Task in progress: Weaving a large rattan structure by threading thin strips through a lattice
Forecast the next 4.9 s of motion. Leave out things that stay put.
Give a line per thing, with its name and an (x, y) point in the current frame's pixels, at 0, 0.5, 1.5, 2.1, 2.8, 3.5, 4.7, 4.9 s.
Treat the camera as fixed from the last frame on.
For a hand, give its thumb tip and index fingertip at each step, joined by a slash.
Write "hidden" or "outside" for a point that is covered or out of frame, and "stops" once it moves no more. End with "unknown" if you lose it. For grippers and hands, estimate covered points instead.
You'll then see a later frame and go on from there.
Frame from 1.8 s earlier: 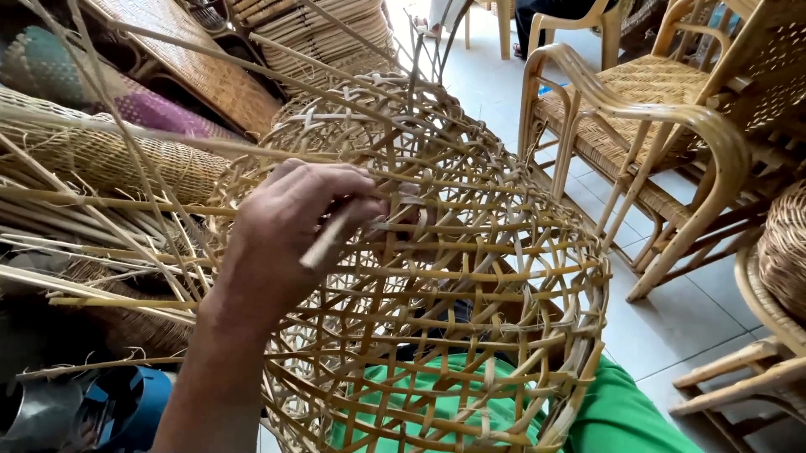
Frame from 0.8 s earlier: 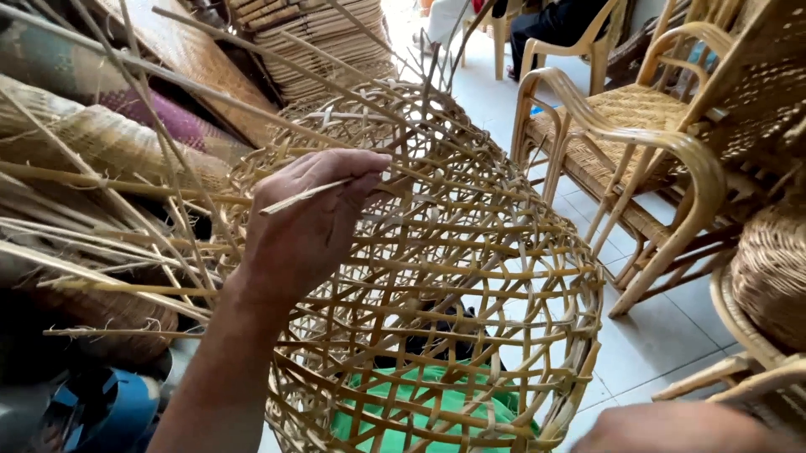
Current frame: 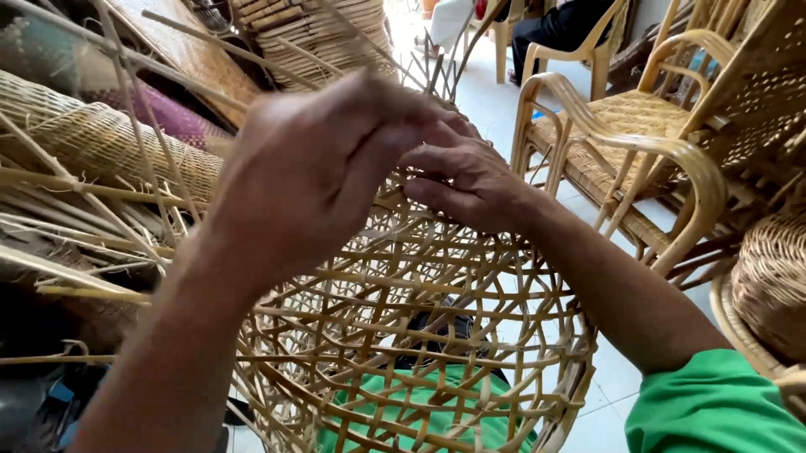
large open-weave rattan basket: (416, 283) (421, 276) (427, 284) (418, 276) (407, 272) (419, 276) (426, 266) (431, 268)
thin rattan weaving strip: (359, 57) (385, 46) (409, 104) (389, 55) (337, 49) (376, 76) (408, 40) (388, 35)
left hand: (412, 123)/(425, 110) (389, 57)/(408, 35) (409, 156)/(390, 121) (407, 158)/(376, 94) (426, 179)/(383, 117) (421, 153)/(360, 121) (427, 182)/(395, 160) (423, 172)/(400, 152)
right hand: (409, 187)/(380, 168) (391, 137)/(379, 141) (418, 68)/(404, 118) (399, 71)/(384, 125) (394, 68)/(401, 136) (385, 52)/(407, 94) (413, 143)/(398, 132) (381, 130)/(403, 135)

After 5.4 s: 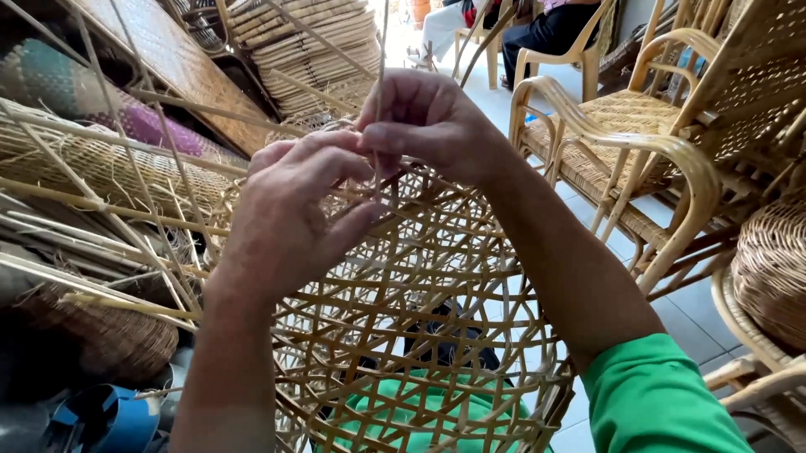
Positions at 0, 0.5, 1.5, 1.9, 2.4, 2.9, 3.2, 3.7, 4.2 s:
thin rattan weaving strip: (380, 82) (376, 124) (350, 79) (370, 93) (362, 125) (345, 100) (341, 105) (386, 123) (365, 196)
left hand: (380, 201)/(365, 182) (394, 263)/(361, 193) (402, 266)/(372, 190) (392, 288)/(360, 206) (390, 287)/(355, 212) (380, 278)/(350, 206) (312, 64)/(326, 30) (408, 76)/(380, 43) (366, 178)/(373, 169)
right hand: (365, 145)/(363, 137) (382, 112)/(365, 149) (360, 94)/(354, 131) (379, 167)/(371, 163) (387, 215)/(383, 219) (387, 279)/(374, 214) stops

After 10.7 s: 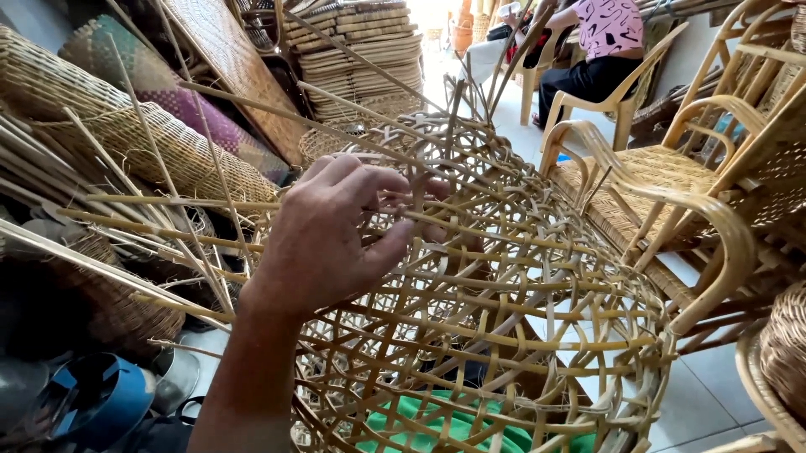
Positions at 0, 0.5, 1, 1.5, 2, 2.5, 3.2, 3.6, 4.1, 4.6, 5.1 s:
large open-weave rattan basket: (460, 289) (469, 291) (455, 294) (446, 296) (459, 298) (463, 300) (458, 310) (462, 306) (449, 305) (452, 302) (459, 297)
thin rattan weaving strip: (418, 195) (419, 192) (419, 189) (396, 179) (382, 152) (425, 110) (437, 66) (375, 94) (412, 52) (398, 56) (428, 16)
left hand: (411, 224)/(398, 193) (394, 189)/(393, 162) (406, 168)/(395, 176) (403, 151)/(387, 160) (382, 145)/(370, 148) (433, 28)/(430, 59) (418, 153)/(426, 105) (440, 184)/(413, 153) (444, 181)/(416, 161) (446, 167)/(411, 156) (419, 162)/(409, 159)

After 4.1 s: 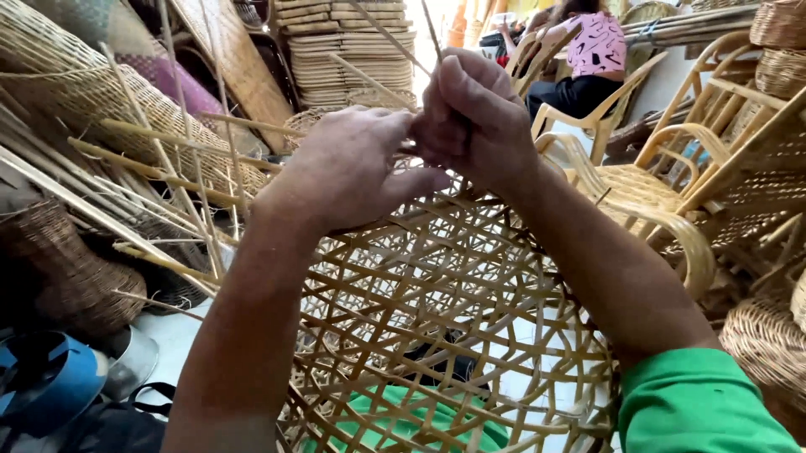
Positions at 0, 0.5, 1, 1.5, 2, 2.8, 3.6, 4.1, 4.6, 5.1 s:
large open-weave rattan basket: (441, 289) (443, 288) (451, 282) (464, 279) (464, 275) (455, 276) (449, 278) (459, 277) stops
thin rattan weaving strip: (435, 40) (420, 43) (451, 8) (479, 65) (385, 53) (359, 112) (396, 97) (396, 94) (348, 97) (371, 79)
left hand: (447, 170)/(419, 149) (449, 157)/(414, 144) (424, 149)/(413, 147) (477, 134)/(460, 111) (432, 123)/(409, 134) (424, 140)/(407, 148) (342, 159)/(341, 154) (301, 126)/(291, 128) (425, 131)/(416, 144) (433, 127)/outside
right hand: (449, 70)/(446, 116) (437, 61)/(445, 107) (459, 60)/(449, 104) (460, 154)/(452, 160) (452, 212)/(426, 160) (429, 210)/(415, 171) (435, 206)/(434, 183) (439, 208)/(431, 177) (437, 209)/(427, 180) (431, 212)/(428, 181)

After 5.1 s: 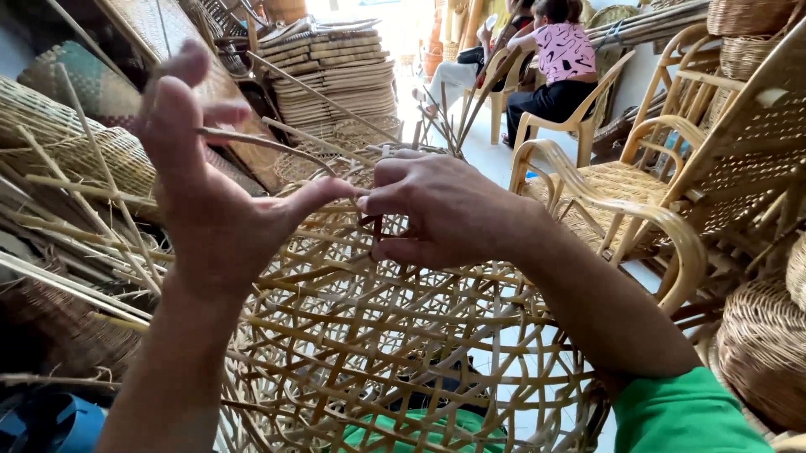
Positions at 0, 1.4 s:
thin rattan weaving strip: (283, 147) (343, 179)
left hand: (353, 180)/(172, 90) (343, 165)/(343, 156)

